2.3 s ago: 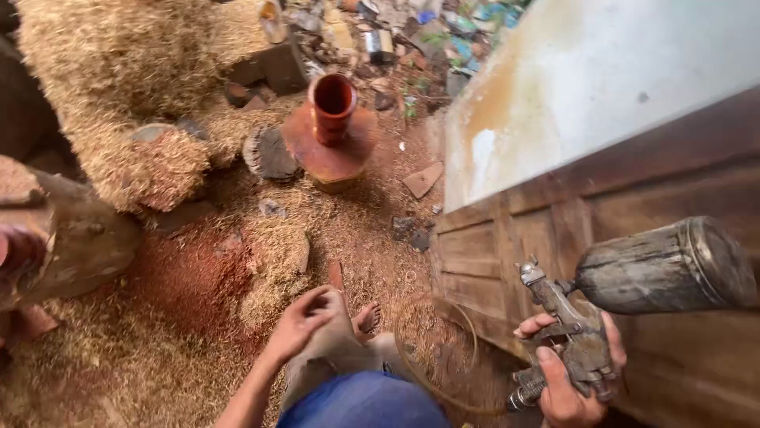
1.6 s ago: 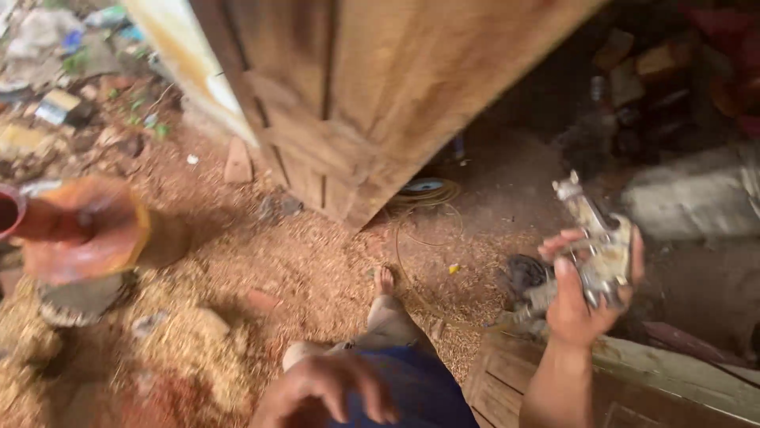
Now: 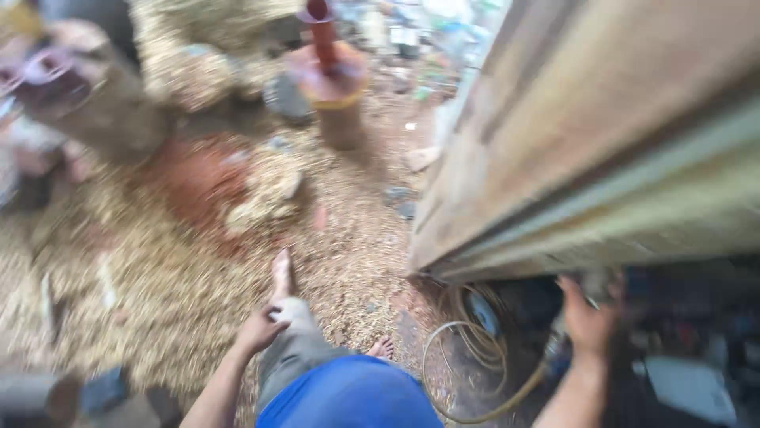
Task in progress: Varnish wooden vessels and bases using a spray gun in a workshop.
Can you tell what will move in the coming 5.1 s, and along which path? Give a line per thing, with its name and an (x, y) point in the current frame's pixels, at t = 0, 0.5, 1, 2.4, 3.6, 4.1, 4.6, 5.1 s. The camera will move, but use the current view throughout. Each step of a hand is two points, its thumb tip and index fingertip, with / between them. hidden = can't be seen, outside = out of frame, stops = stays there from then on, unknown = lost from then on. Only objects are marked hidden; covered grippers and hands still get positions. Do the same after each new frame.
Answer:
metal file with wooden handle: hidden hidden hidden hidden hidden hidden (363, 68) (240, 71)
left hand: (290, 323)/(280, 311) (269, 162)/(261, 162) (281, 156)/(269, 157) outside outside outside (344, 73)/(338, 80) (226, 95)/(223, 93)

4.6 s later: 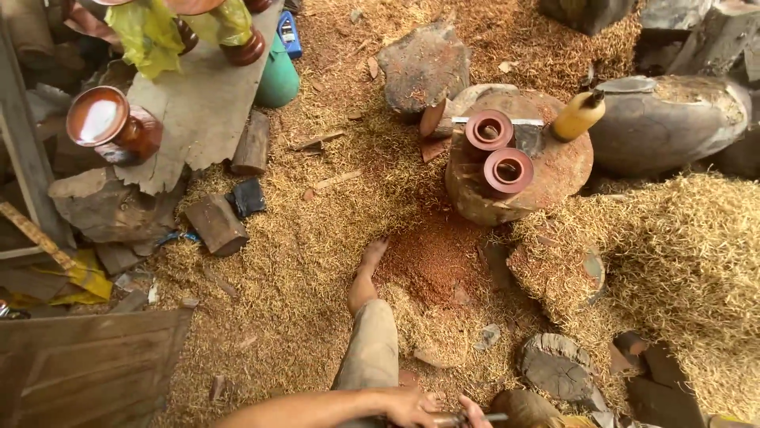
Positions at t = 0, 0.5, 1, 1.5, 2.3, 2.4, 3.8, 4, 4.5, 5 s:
tall glossy wooden vase: outside outside outside outside outside outside (323, 346) (265, 316) (225, 227) (215, 139)
metal file with wooden handle: (457, 418) (377, 368) outside outside outside outside (328, 330) (273, 306) (225, 241) (224, 191)
left hand: (435, 427)/(430, 413) (353, 372)/(355, 361) outside outside outside outside (318, 346)/(323, 341) (261, 314)/(261, 316) (204, 251)/(216, 244) (212, 202)/(220, 198)
right hand: (468, 400)/(458, 401) outside outside outside outside outside (474, 338)/(472, 332) (405, 302)/(407, 303) (365, 236)/(367, 240) (343, 175)/(345, 184)

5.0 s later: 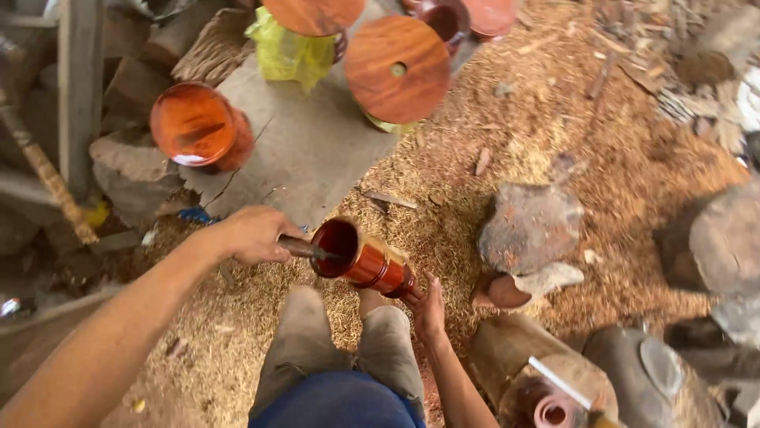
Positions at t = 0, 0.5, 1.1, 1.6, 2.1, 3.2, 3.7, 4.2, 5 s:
tall glossy wooden vase: (366, 260) (307, 163) (300, 115) (287, 108) (277, 100) (267, 84) stops
metal file with wooden handle: (311, 250) (262, 122) (274, 73) (263, 68) (254, 64) (236, 27) (333, 182) (425, 387) outside
left hand: (290, 263)/(300, 251) (248, 169)/(259, 166) (251, 120)/(255, 121) (240, 118)/(242, 116) (231, 112)/(240, 107) (229, 99)/(227, 97) (319, 227)/(304, 217) (353, 398)/(373, 366) outside
right hand: (436, 280)/(425, 271) (383, 205)/(372, 209) (357, 157)/(342, 160) (342, 145)/(329, 148) (336, 140)/(325, 143) (394, 246)/(403, 248) unknown

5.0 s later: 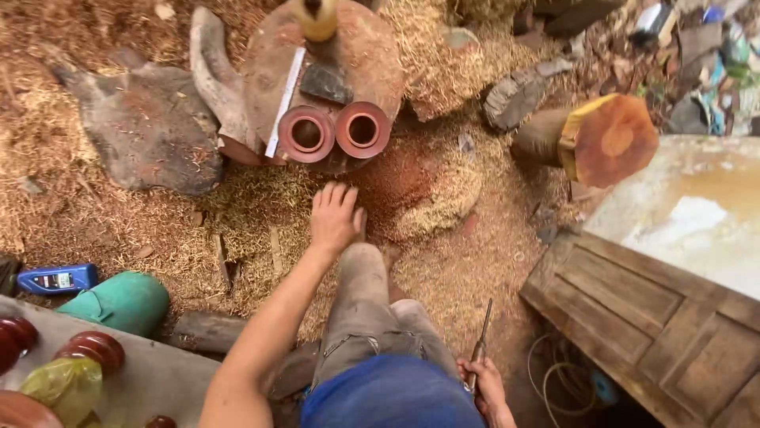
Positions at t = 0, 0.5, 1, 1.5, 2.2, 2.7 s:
metal file with wooden handle: (480, 345) (477, 234) (397, 143) (379, 173) (448, 243) (561, 357)
carved red wooden bowl: (362, 131) (398, 190) (337, 328) (332, 321) (377, 327) outside
left hand: (361, 213)/(353, 189) (393, 214)/(398, 200) (314, 301)/(325, 298) (303, 292)/(313, 300) (339, 290)/(353, 282) outside
right hand: (470, 364)/(471, 361) (460, 263)/(456, 256) (388, 160)/(401, 155) (385, 180)/(395, 166) (417, 298)/(395, 271) outside

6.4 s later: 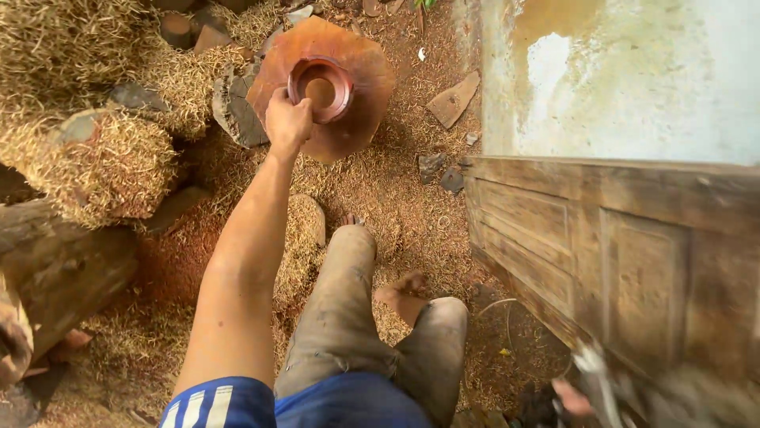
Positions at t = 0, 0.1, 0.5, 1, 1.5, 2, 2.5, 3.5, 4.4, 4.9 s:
metal spray gun with cup: hidden (577, 355) (575, 186) (503, 197) (512, 199) (498, 183) (490, 188) (495, 207) (525, 208) (539, 208)
carved red wooden bowl: (321, 89) (318, 81) (352, 37) (352, 37) (352, 37) (352, 37) (352, 37) (398, 87) (450, 88) (390, 22)
left hand: (303, 102)/(293, 94) (306, 95)/(296, 87) (319, 83)/(294, 68) (466, 253)/(479, 258) (465, 260)/(478, 251) (463, 247)/(477, 247) (455, 245)/(467, 239) (348, 64)/(368, 55) (448, 114)/(455, 102) (398, 69)/(392, 37)

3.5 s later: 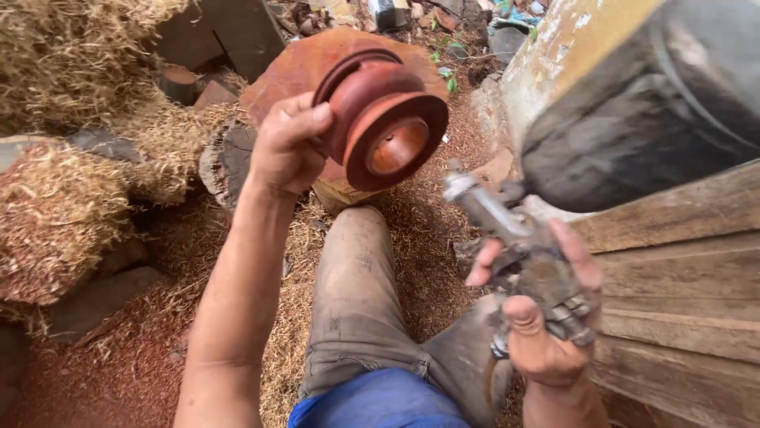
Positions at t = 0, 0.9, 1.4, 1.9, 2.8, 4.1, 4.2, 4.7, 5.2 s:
metal spray gun with cup: (531, 246) (568, 246) (587, 246) (616, 240) (594, 247) (654, 247) (649, 246) (620, 262) (572, 294)
carved red wooden bowl: (380, 121) (442, 122) (363, 62) (361, 97) stops
octagonal wooden turntable: (342, 101) (342, 101) (342, 101) (342, 101) (342, 101) (353, 118) (354, 120) (350, 122) (349, 127)
left hand: (322, 111)/(346, 104) (447, 161)/(452, 147) (383, 122)/(372, 90) (489, 251)/(493, 226) (530, 330)/(542, 325) (307, 182)/(307, 174) (310, 181)/(304, 173) (279, 171)/(267, 154) (293, 173)/(270, 137)

